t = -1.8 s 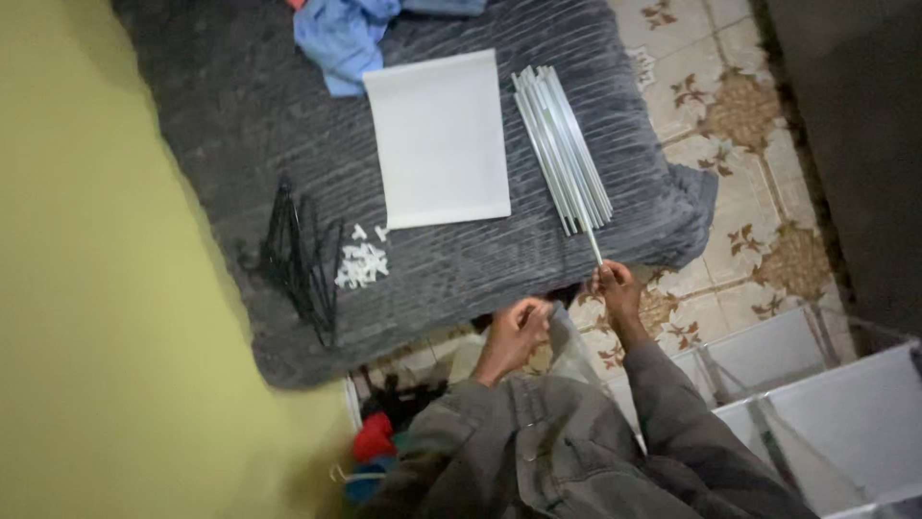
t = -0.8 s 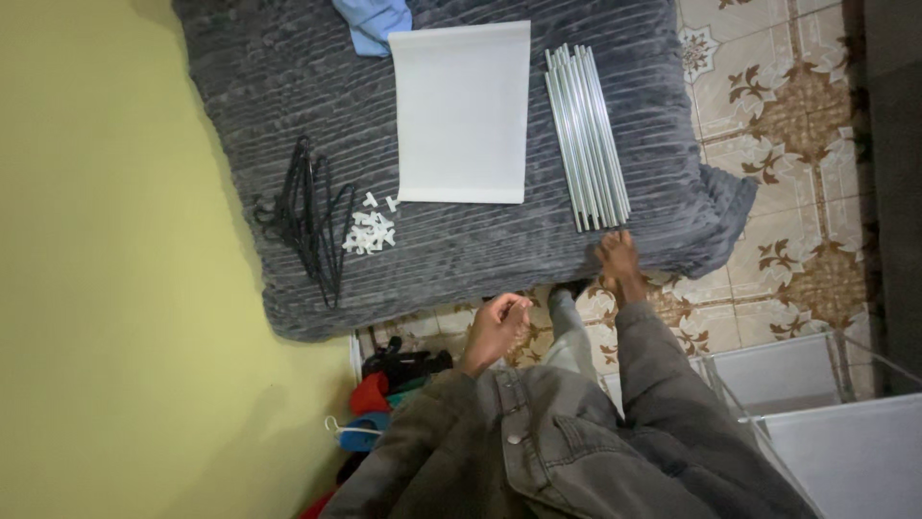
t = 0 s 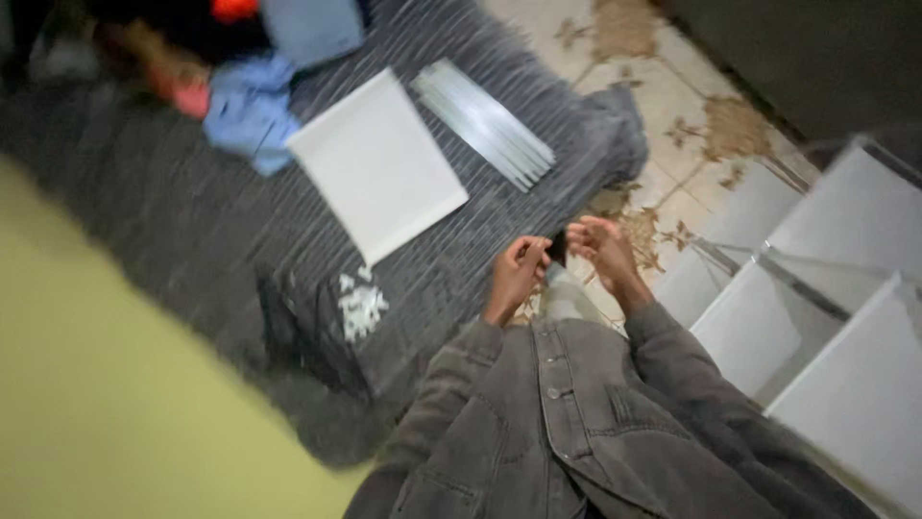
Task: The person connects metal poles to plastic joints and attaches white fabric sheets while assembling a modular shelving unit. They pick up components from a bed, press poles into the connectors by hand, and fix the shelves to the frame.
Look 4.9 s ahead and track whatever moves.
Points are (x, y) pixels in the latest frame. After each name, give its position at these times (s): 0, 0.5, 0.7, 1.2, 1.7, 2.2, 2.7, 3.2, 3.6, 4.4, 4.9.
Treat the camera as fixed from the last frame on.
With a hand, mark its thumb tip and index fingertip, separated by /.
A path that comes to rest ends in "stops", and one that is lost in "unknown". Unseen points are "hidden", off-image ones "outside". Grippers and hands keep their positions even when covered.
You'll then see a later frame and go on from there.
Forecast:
left hand: (542, 242)/(552, 246) (567, 243)/(569, 254) (590, 255)/(591, 265) (727, 254)/(721, 265) (847, 249)/(829, 260) outside outside outside outside outside outside
right hand: (592, 224)/(585, 217) (618, 259)/(605, 252) (645, 273)/(630, 262) (814, 303)/(795, 286) outside outside outside outside outside outside outside

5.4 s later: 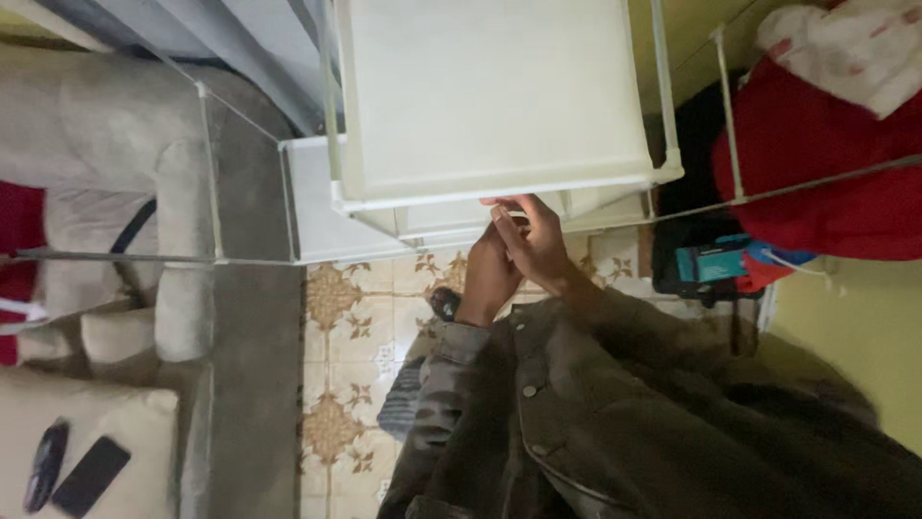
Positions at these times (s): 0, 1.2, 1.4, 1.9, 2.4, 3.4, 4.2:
left hand: (525, 243)/(522, 215) (568, 172)/(553, 173) (569, 172)/(556, 171) (564, 175)/(559, 173) (566, 178)/(560, 176) (574, 179)/(562, 174) (578, 179)/(572, 167)
right hand: (497, 208)/(493, 195) (575, 147)/(560, 149) (575, 145)/(551, 156) (562, 174)/(558, 157) (567, 173)/(567, 161) (572, 162)/(562, 161) (595, 143)/(564, 155)

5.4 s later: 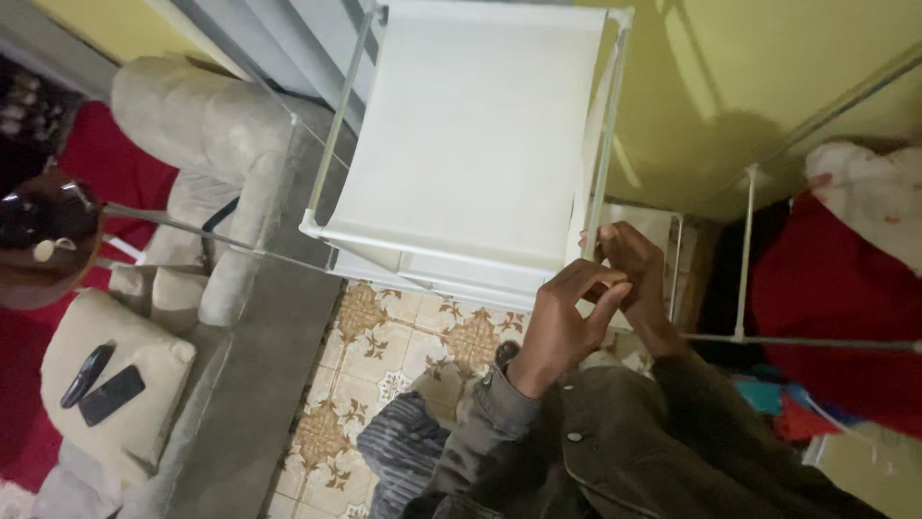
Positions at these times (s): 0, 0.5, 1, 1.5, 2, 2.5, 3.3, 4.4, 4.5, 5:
left hand: (627, 290)/(623, 276) (661, 228)/(657, 214) (635, 135)/(612, 82) (597, 117)/(591, 91) (603, 116)/(597, 105) (613, 106)/(598, 76) (624, 191)/(598, 149) (404, 372)/(362, 348) (379, 390)/(345, 364) (330, 393)/(315, 375)
right hand: (608, 229)/(590, 244) (594, 175)/(591, 175) (608, 86)/(610, 78) (603, 77)/(592, 81) (610, 77)/(595, 85) (619, 72)/(597, 87) (653, 87)/(626, 100) (384, 361)/(378, 343) (357, 376)/(353, 356) (320, 383)/(315, 360)

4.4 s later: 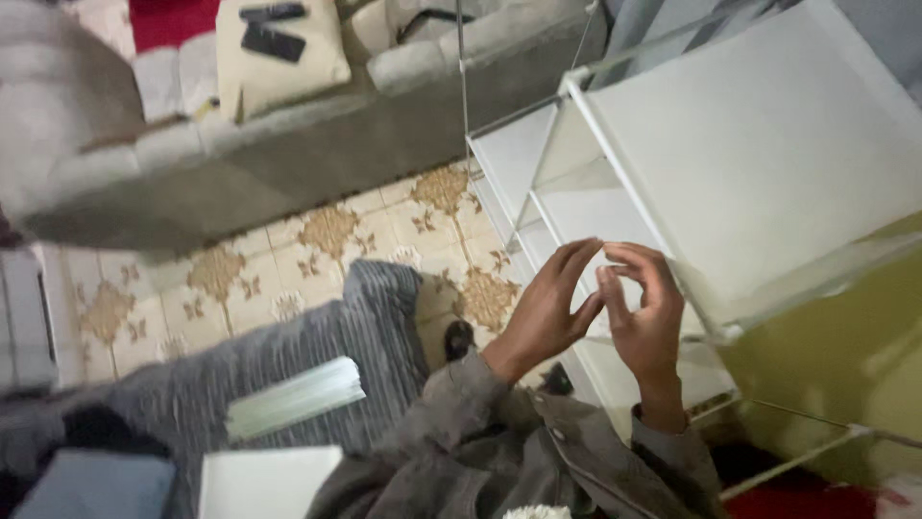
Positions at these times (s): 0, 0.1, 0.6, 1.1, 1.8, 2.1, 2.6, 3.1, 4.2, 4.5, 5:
white fabric shelf panel with pole frame: (756, 159) (756, 159) (756, 159) (756, 159) (756, 159) (756, 159) (756, 159) (756, 159) (748, 211) (788, 180) (813, 192)
left hand: (605, 296)/(595, 241) (569, 287)/(564, 238) (507, 243)/(507, 217) (556, 221)/(564, 201) (601, 90)/(613, 91) (633, 44)/(642, 56) (700, 28)/(708, 35) (795, 46)/(807, 39) (783, 50)/(788, 50) (776, 42)/(788, 27) (744, 103)/(756, 105)
right hand: (606, 271)/(611, 252) (567, 257)/(576, 239) (523, 228)/(539, 208) (578, 196)/(594, 180) (619, 83)/(654, 61) (643, 26)/(682, 24) (700, 1)/outside (819, 9)/outside (785, 46)/(798, 57) outside outside

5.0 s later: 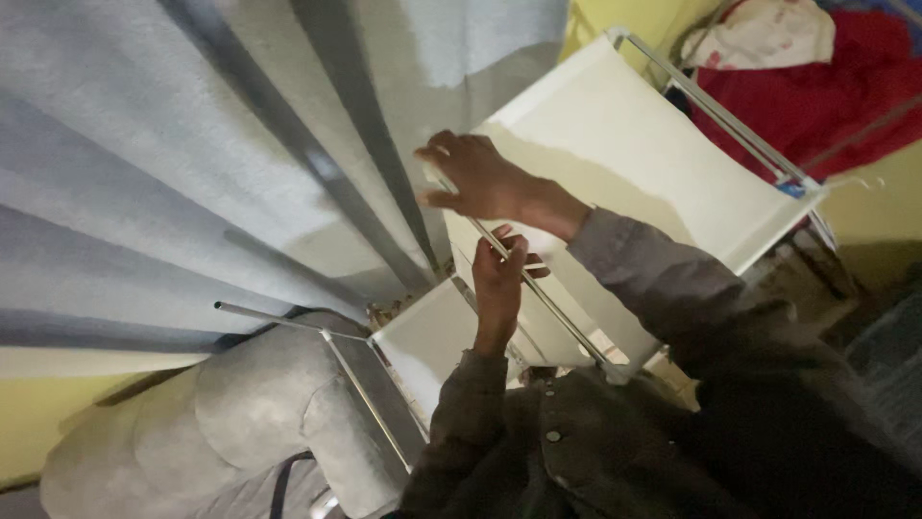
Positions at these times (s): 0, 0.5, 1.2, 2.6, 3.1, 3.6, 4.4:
white fabric shelf panel with pole frame: (627, 195) (631, 244) (687, 304) (866, 409) outside outside outside
left hand: (520, 242)/(511, 226) (523, 288)/(524, 286) (555, 372)/(556, 353) (838, 416)/(839, 401) (904, 439)/(907, 437) outside outside
right hand: (425, 202)/(420, 152) (639, 319)/(656, 280) (747, 435)/(771, 403) outside outside outside outside

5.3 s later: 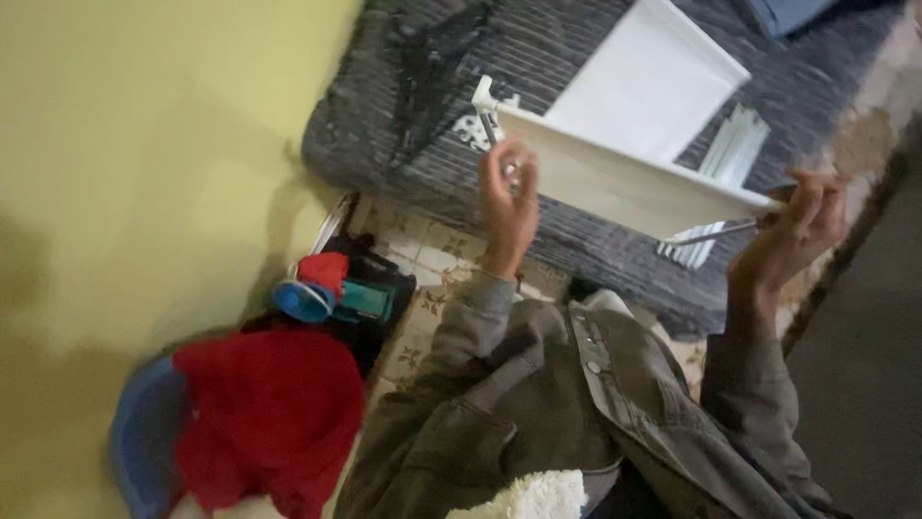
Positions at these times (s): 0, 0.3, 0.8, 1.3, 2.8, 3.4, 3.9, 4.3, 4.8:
white fabric shelf panel with pole frame: (627, 187) (646, 182) (642, 186) (660, 191) (648, 206) (655, 209) (626, 192) (638, 189) (643, 181)
left hand: (530, 161)/(517, 137) (502, 131)/(479, 106) (503, 87)/(511, 100) (517, 67)/(521, 102) (542, 57)/(539, 95) (538, 70)/(537, 104) (473, 66)/(477, 103) (461, 96)/(468, 130) (446, 102)/(466, 96)
right hand: (819, 180)/(790, 181) (833, 184)/(810, 182) (877, 178)/(837, 205) (896, 192)/(846, 213) (801, 243)/(781, 259) (818, 217)/(797, 233) (860, 211)/(831, 221) (866, 208)/(841, 198) (781, 229)/(757, 232)

